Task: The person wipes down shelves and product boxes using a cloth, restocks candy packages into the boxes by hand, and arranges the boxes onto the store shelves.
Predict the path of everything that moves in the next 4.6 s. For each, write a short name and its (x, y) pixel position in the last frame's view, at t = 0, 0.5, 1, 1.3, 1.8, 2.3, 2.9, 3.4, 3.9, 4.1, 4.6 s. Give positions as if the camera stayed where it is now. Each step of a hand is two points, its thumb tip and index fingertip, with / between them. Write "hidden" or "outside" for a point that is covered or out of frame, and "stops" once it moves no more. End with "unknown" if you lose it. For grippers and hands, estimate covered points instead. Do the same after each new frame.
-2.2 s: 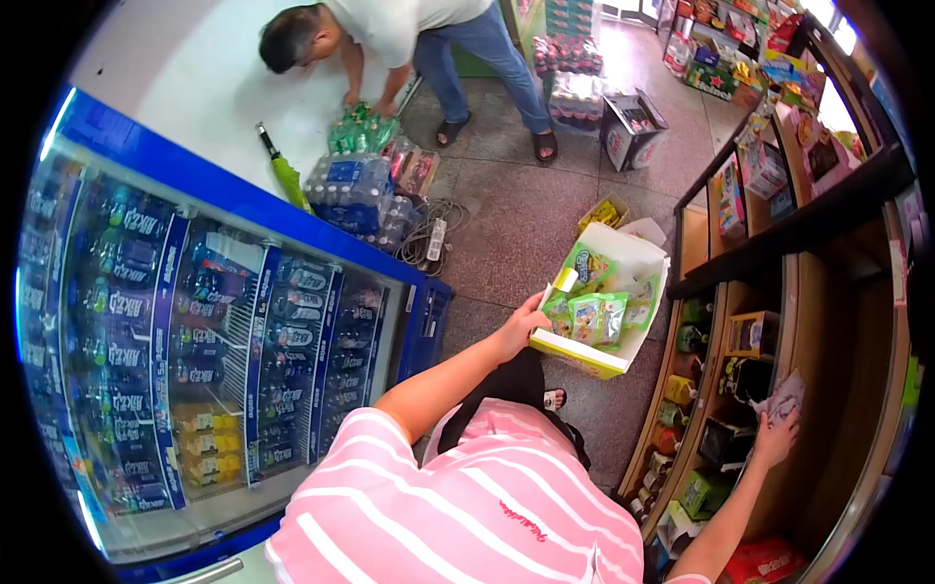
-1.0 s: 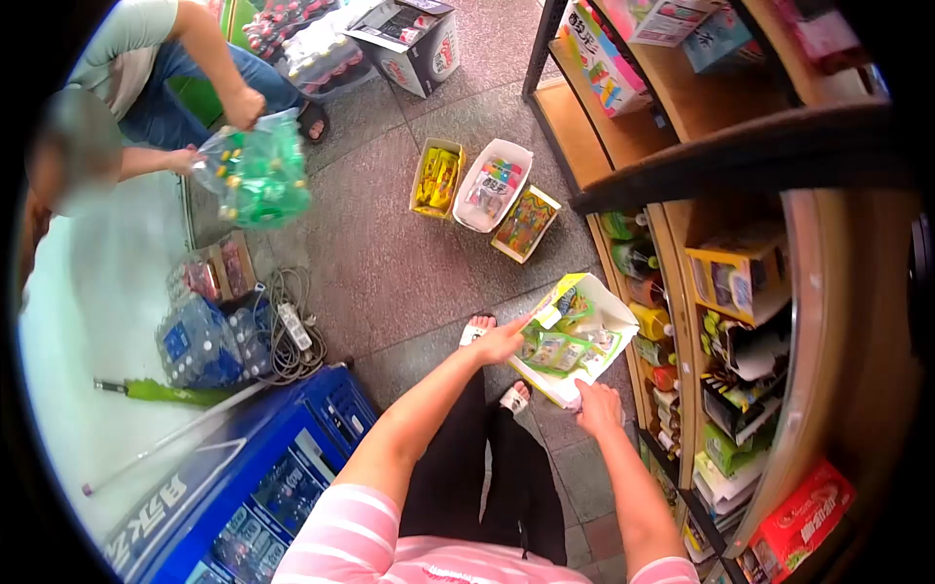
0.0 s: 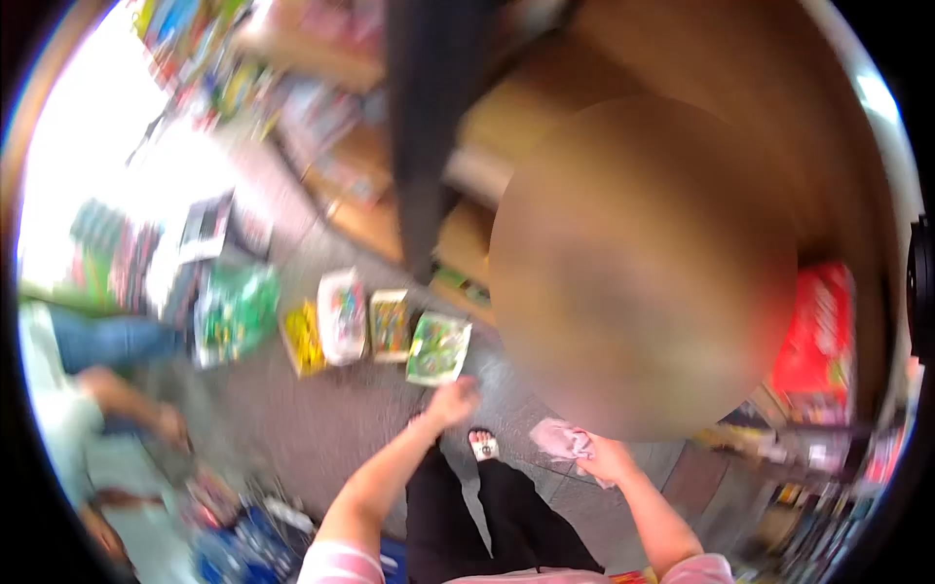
pale pink cloth: (561, 441) (795, 469) (824, 455) (845, 419) (813, 440) (805, 449) (797, 469) stops
red display box: (815, 339) (815, 339) (821, 395) (807, 389) (806, 402) (805, 401) (810, 403) (811, 408) stops
bunch of red candy packets: hidden hidden (848, 424) (848, 424) (793, 421) (810, 448) (804, 447) (806, 448) (811, 449) (807, 447) (808, 431)
left hand: (480, 396)/(475, 381) (835, 404)/(828, 379) (836, 408)/(828, 392) (807, 430)/(793, 421) (785, 394)/(798, 365) (821, 397)/(819, 391) (775, 474)/(789, 423) (778, 471)/(793, 424) (788, 482)/(793, 429) (781, 477)/(793, 429) (791, 429)/(801, 403)
right hand: (582, 457)/(586, 423) (803, 468)/(803, 445) (831, 450)/(834, 430) (851, 419)/(849, 402) (822, 429)/(823, 414) (820, 429)/(822, 411) (821, 431)/(823, 420) (827, 431)/(823, 427) stops

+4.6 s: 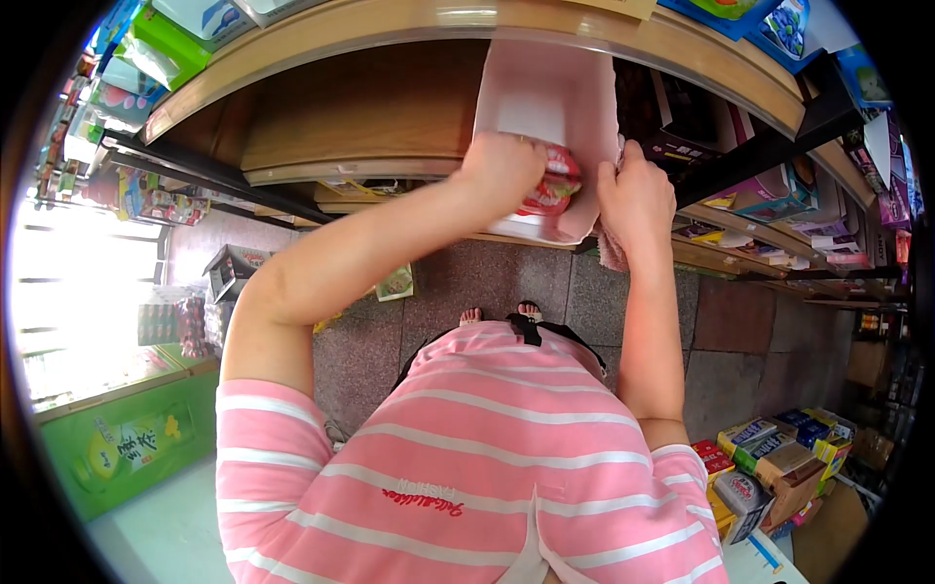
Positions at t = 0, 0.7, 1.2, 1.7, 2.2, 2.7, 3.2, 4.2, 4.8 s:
pale pink cloth: (609, 245) (636, 148) (538, 93) (544, 105) (563, 127) (559, 120) (593, 96) hidden hidden
red display box: (545, 143) (540, 139) (540, 139) (540, 139) (540, 139) (538, 161) (583, 122) (572, 115) (572, 115)
bunch of red candy packets: (546, 178) (538, 140) (509, 175) (514, 159) (505, 124) (505, 82) (373, 152) (572, 310) (625, 308)
left hand: (509, 188)/(525, 154) (528, 111)/(522, 105) (510, 110)/(508, 109) (513, 103)/(520, 90) (498, 72)/(492, 56) (453, 15)/(457, 5) (311, 116)/(329, 106) (578, 225)/(591, 216) (576, 251)/(607, 266)
right hand: (613, 162)/(626, 159) (640, 114)/(658, 109) (525, 157)/(550, 94) (561, 117)/(598, 69) (571, 164)/(587, 122) (580, 168)/(585, 123) (602, 74)/(630, 45) (580, 295)/(570, 265) (615, 317)/(646, 277)

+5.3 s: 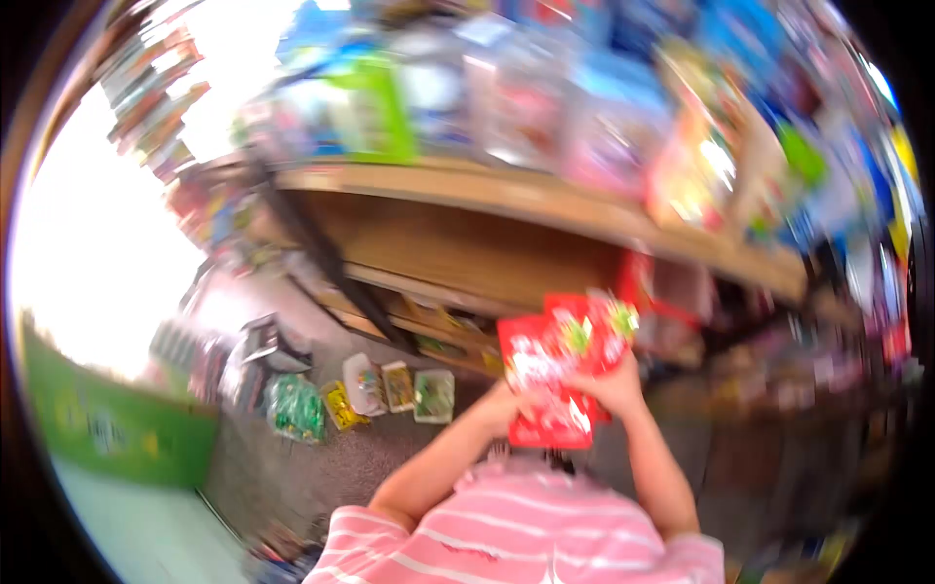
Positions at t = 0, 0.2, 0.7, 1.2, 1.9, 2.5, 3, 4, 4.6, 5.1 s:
pale pink cloth: hidden hidden hidden (336, 349) (408, 287) (425, 375) (516, 390) (546, 412) (526, 328) (446, 396)
bunch of red candy packets: (562, 368) (502, 368) (414, 370) (378, 398) (410, 362) (359, 344) (412, 387) (477, 420) (458, 385) (445, 349)
left hand: (546, 388)/(548, 373) (498, 392)/(499, 379) (421, 397)/(418, 377) (382, 404)/(378, 375) (387, 413)/(382, 372) (363, 370)/(354, 354) (419, 415)/(415, 404) (479, 444)/(471, 421) (441, 399)/(442, 378) (416, 355)/(444, 353)
right hand: (565, 380)/(587, 334) (510, 371)/(536, 321) (425, 366)/(439, 318) (363, 370)/(344, 346) (417, 301)/(419, 293) (397, 355)/(407, 320) (500, 364)/(488, 360) (505, 404)/(498, 385) (512, 332)/(512, 315) (482, 407)/(467, 405)

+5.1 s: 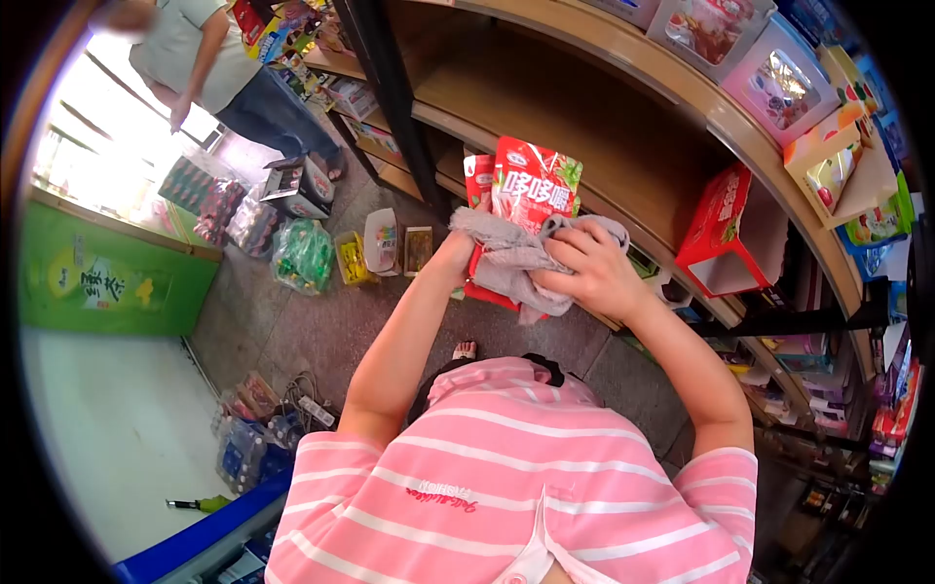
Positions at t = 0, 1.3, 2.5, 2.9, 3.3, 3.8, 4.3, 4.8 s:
pale pink cloth: (523, 258) (641, 246) (746, 320) (720, 326) (709, 335) (702, 336) (686, 338) (684, 343)
red display box: (733, 231) (733, 231) (732, 253) (708, 249) (695, 238) (712, 235) (697, 231) (695, 228)
bunch of red candy packets: (523, 204) (598, 226) (690, 229) (732, 240) (721, 238) (741, 254) (711, 247) (718, 243)
left hand: (489, 203)/(518, 210) (590, 222)/(589, 215) (689, 212)/(686, 200) (733, 208)/(730, 206) (742, 225)/(728, 199) (719, 268)/(727, 237) (692, 260)/(698, 229) (705, 255)/(693, 230)
right hand: (563, 283)/(547, 275) (645, 220)/(613, 213) (756, 301)/(765, 295) (736, 307)/(741, 308) (725, 314)/(732, 317) (723, 317)/(728, 323) (706, 317)/(715, 322) (704, 319)/(712, 325)

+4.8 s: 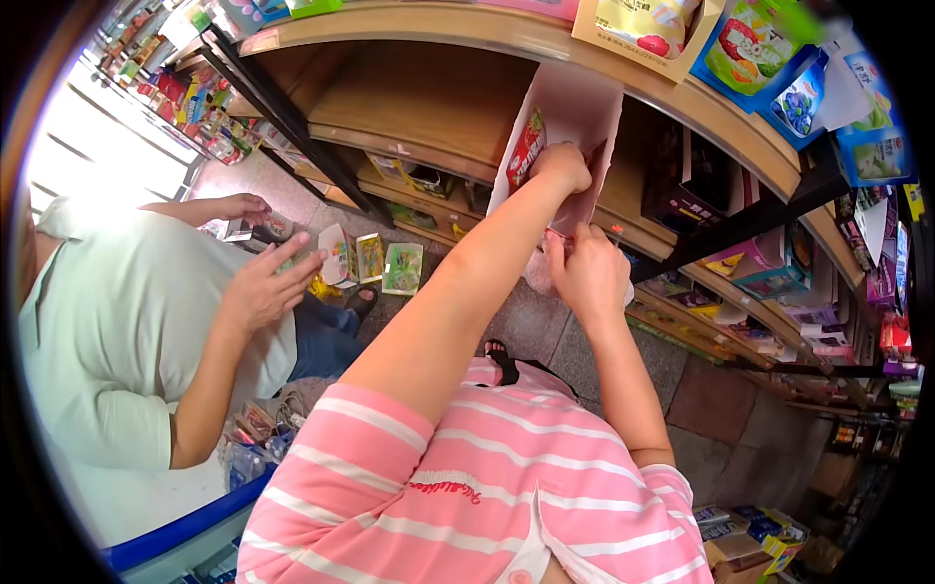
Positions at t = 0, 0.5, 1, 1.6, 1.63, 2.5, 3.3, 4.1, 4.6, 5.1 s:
pale pink cloth: (542, 270) (542, 258) (552, 250) (549, 256) (548, 256) (553, 252) (581, 242) (598, 234) (630, 240) (439, 152)
red display box: (558, 153) (573, 158) (572, 157) (577, 158) (576, 157) (573, 161) (596, 170) (602, 170) (599, 155) (599, 155)
bunch of red candy packets: (590, 161) (571, 182) (567, 197) (583, 190) stops
single red candy packet: (526, 149) (526, 149) (526, 149) (566, 164) (564, 164) (549, 148) (606, 105) (648, 112) (486, 162) (370, 179)
left hand: (577, 178)/(561, 157) (562, 178)/(570, 154) (541, 180)/(570, 169) (560, 132)/(556, 108) (559, 133)/(553, 108) (554, 145)/(558, 138) (587, 103)/(590, 95) (584, 115)/(609, 110) (479, 132)/(497, 134) (417, 186)/(439, 170)
right hand: (556, 237)/(578, 243) (564, 229)/(584, 241) (576, 220)/(595, 235) (570, 228)/(591, 239) (570, 229)/(591, 240) (574, 209)/(598, 224) (605, 201)/(626, 214) (622, 199)/(635, 196) (672, 203)/(666, 212) (424, 215)/(424, 173)

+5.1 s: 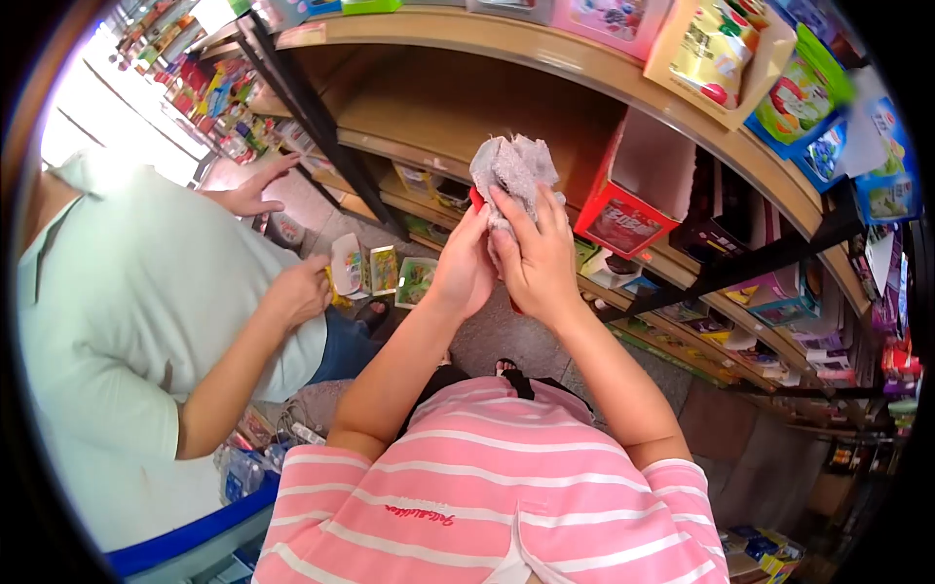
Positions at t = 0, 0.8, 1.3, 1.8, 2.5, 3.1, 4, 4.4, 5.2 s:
pale pink cloth: (514, 175) (543, 298) (590, 321) (665, 251) (653, 258) (649, 250) (655, 242) (655, 247) (649, 250)
bunch of red candy packets: (624, 226) (624, 226) (624, 226) (624, 226) (624, 226) (640, 210) (655, 207) (651, 200) (641, 187)
single red candy packet: (479, 200) (504, 244) (537, 240) (617, 173) (659, 191) (649, 197) hidden hidden hidden
left hand: (483, 206)/(504, 192) (474, 194)/(479, 192) (515, 229)/(519, 227) (603, 176)/(619, 159) (635, 179)/(645, 166) (631, 214)/(638, 186) (629, 200)/(640, 191) (640, 182)/(633, 175) (676, 136)/(676, 120)
right hand: (494, 237)/(497, 195) (523, 243)/(516, 219) (557, 289)/(554, 264) (651, 276)/(680, 214) (647, 262)/(677, 237) (644, 256)/(675, 225) (651, 246)/(674, 229) (649, 251)/(674, 238) (642, 261)/(669, 241)

